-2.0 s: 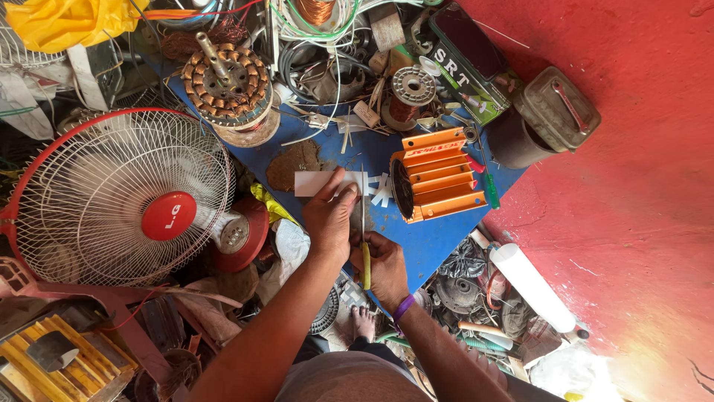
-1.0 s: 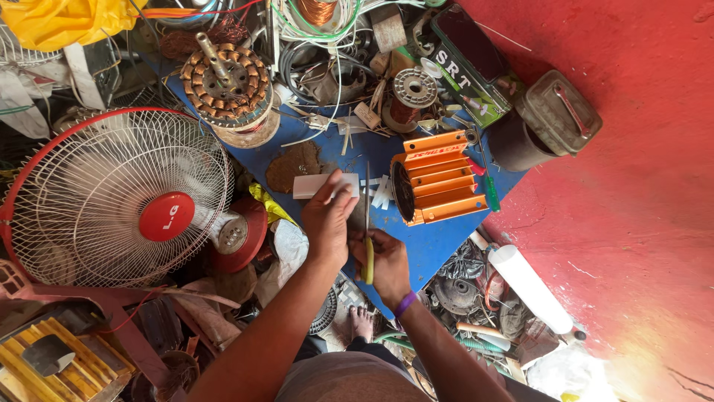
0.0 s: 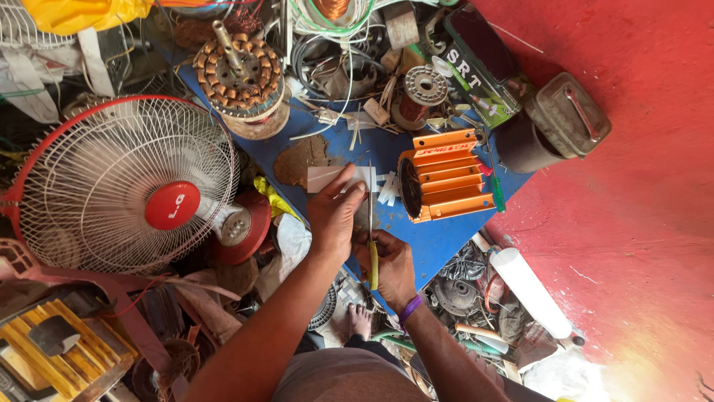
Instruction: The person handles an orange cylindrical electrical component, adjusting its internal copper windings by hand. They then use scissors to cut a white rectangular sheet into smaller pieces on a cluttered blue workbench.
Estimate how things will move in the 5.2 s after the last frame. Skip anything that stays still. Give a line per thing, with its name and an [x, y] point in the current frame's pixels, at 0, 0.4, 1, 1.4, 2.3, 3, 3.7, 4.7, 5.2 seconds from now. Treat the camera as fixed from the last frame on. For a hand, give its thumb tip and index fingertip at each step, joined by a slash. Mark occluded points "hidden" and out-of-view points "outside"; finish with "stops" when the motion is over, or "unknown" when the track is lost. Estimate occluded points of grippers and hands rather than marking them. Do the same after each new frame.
left hand: [361, 187]/[352, 167] [363, 191]/[355, 170] [357, 187]/[351, 170] [358, 185]/[350, 167] [360, 194]/[351, 177] [359, 186]/[350, 167] [359, 187]/[353, 171] [345, 188]/[343, 171] [351, 188]/[343, 167]

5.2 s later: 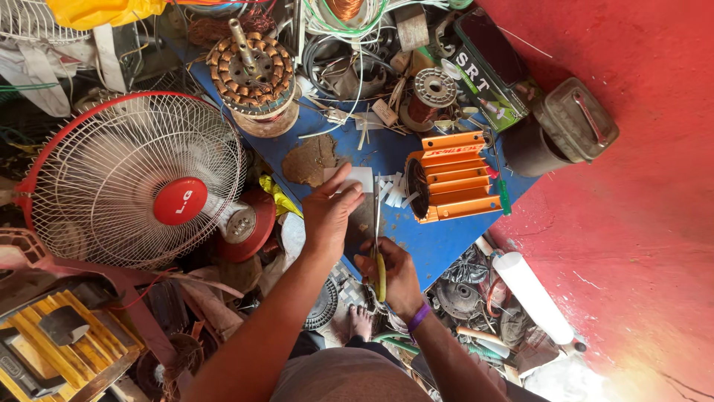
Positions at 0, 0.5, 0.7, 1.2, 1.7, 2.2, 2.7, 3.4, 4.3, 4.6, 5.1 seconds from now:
yellow-handled scissors: [377, 246] [374, 237] [374, 237] [374, 230] [377, 243] [375, 233] [375, 231] [395, 297] [459, 260] stops
white rectangular sheet: [349, 179] [357, 180] [357, 180] [354, 186] [364, 182] [363, 180] [362, 185] [306, 126] hidden hidden [300, 113]
left hand: [356, 188]/[348, 166] [364, 190]/[354, 167] [363, 190]/[354, 168] [365, 198]/[357, 176] [364, 190]/[358, 170] [366, 191]/[358, 171] [367, 195]/[360, 175] [308, 133]/[305, 116] [309, 133]/[295, 112] [315, 149]/[316, 122] [316, 138]/[302, 118]
right hand: [358, 258]/[362, 253] [355, 248]/[359, 246] [356, 248]/[359, 248] [358, 241]/[358, 244] [358, 257]/[362, 253] [355, 246]/[359, 247] [358, 242]/[359, 243] [383, 295]/[399, 270] [444, 268]/[455, 253] [431, 253]/[441, 245] [388, 248]/[393, 247]

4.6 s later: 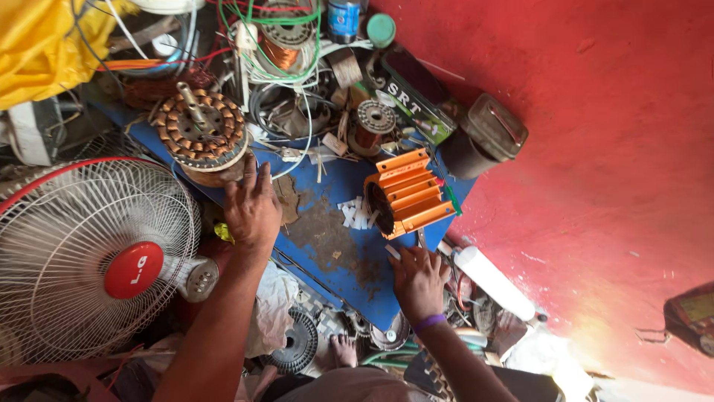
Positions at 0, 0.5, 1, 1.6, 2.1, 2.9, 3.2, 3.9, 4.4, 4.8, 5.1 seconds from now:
bunch of small white strips: [357, 213] [357, 213] [357, 213] [348, 209] [336, 220] [328, 232] hidden hidden hidden hidden hidden
left hand: [268, 190]/[264, 165] [266, 179]/[250, 163] [325, 210]/[327, 193] [355, 217]/[348, 199] [321, 207]/[323, 191] [276, 215]/[277, 207] [299, 229]/[301, 216] [320, 245]/[322, 222] [311, 243]/[313, 228] stops
right hand: [393, 261]/[400, 252] [355, 265]/[359, 264] [347, 246]/[353, 247] [347, 249]/[349, 245] [349, 225]/[348, 222] [319, 241]/[331, 215] [316, 245]/[321, 220] [317, 287]/[332, 244] [317, 296]/[324, 263] [332, 306]/[322, 285] [349, 314]/[337, 294]

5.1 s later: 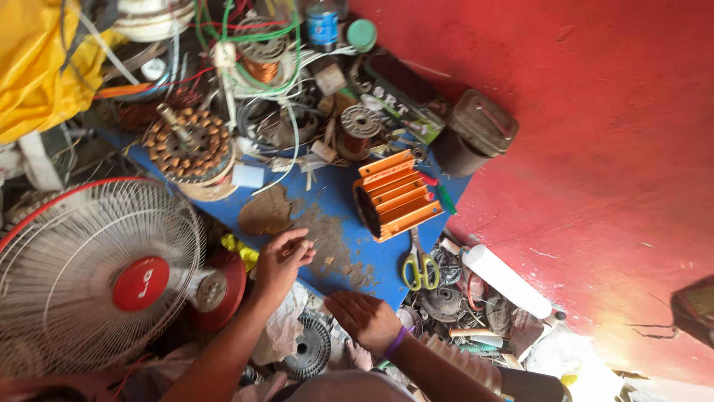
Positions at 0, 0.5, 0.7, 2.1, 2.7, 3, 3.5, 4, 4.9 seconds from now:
left hand: [305, 244]/[307, 232] [313, 233]/[315, 225] stops
right hand: [345, 317]/[331, 298] [464, 167]/[459, 161] [425, 154]/[422, 146] [394, 138]/[385, 121] [424, 150]/[423, 143] [406, 147]/[405, 132] [410, 146]/[405, 142] [397, 157]/[398, 147] [383, 86]/[383, 88]

